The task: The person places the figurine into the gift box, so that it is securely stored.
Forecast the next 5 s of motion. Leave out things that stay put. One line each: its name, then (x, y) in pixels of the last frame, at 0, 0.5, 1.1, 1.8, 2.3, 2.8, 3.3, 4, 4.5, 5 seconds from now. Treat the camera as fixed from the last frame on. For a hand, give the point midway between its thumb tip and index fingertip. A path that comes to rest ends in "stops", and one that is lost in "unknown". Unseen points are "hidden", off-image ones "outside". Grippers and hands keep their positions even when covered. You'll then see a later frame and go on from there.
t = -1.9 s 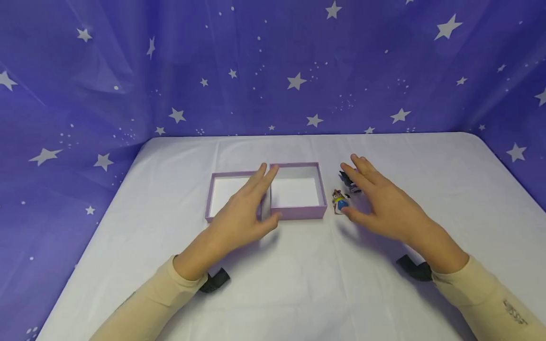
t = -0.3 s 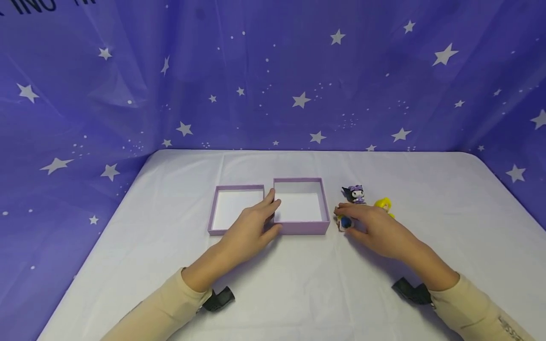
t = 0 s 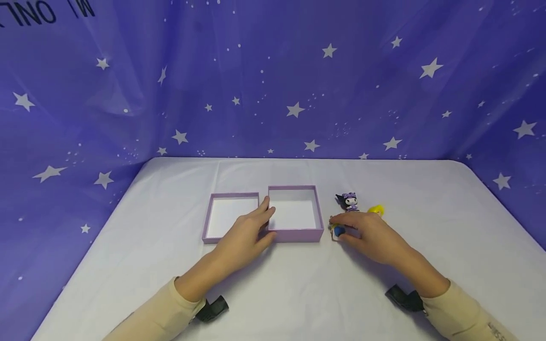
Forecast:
yellow and blue cartoon figurine: (337, 229) (339, 217) (330, 202) (310, 206) (293, 211) (282, 214) (276, 220) stops
right hand: (335, 230) (336, 218) (330, 206) (308, 209) (291, 215) (279, 218) (272, 224) (276, 224) (294, 214) (325, 196)

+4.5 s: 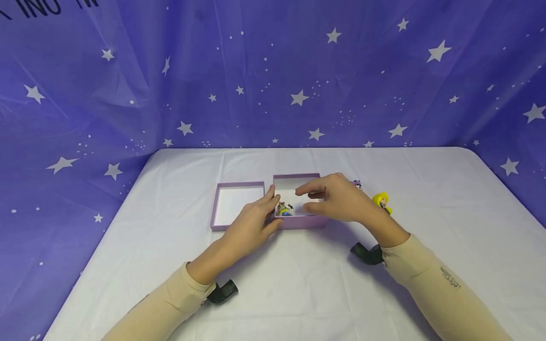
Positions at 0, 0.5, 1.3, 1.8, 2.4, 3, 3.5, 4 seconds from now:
black and purple Kuromi figurine: (357, 186) (357, 186) (353, 190) (353, 190) (347, 189) (332, 181) (312, 187) (297, 190)
right hand: (299, 202) (329, 184) (351, 186) (352, 192) (346, 191) (329, 183) (308, 187) (295, 192)

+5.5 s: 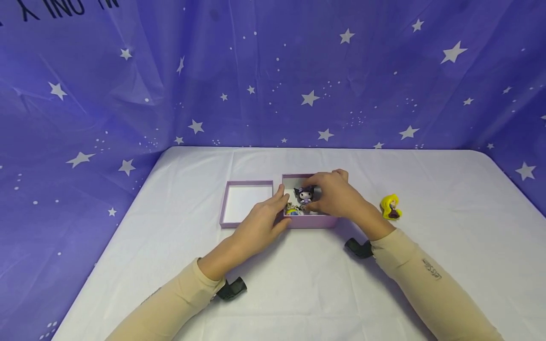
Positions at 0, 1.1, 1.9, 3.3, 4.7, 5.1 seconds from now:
yellow-haired princess figurine: (392, 207) (392, 207) (392, 207) (379, 207) (333, 198) (325, 200)
right hand: (302, 198) (358, 180) (388, 198) (374, 208) (328, 196) (319, 199)

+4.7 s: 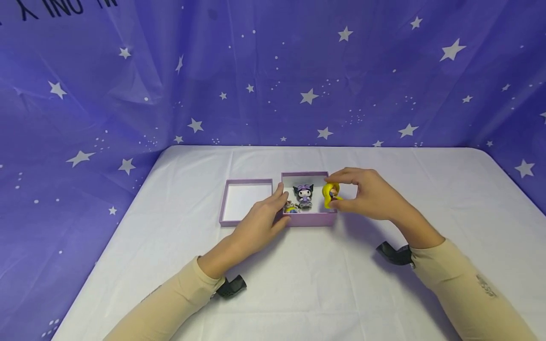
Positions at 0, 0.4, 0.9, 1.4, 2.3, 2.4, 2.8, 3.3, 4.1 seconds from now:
yellow-haired princess figurine: (331, 195) (323, 198) (321, 199) (318, 201) (323, 202) stops
right hand: (327, 194) (317, 197) (316, 201) (314, 206) (277, 188) (268, 188) (251, 195) (254, 196) (257, 189)

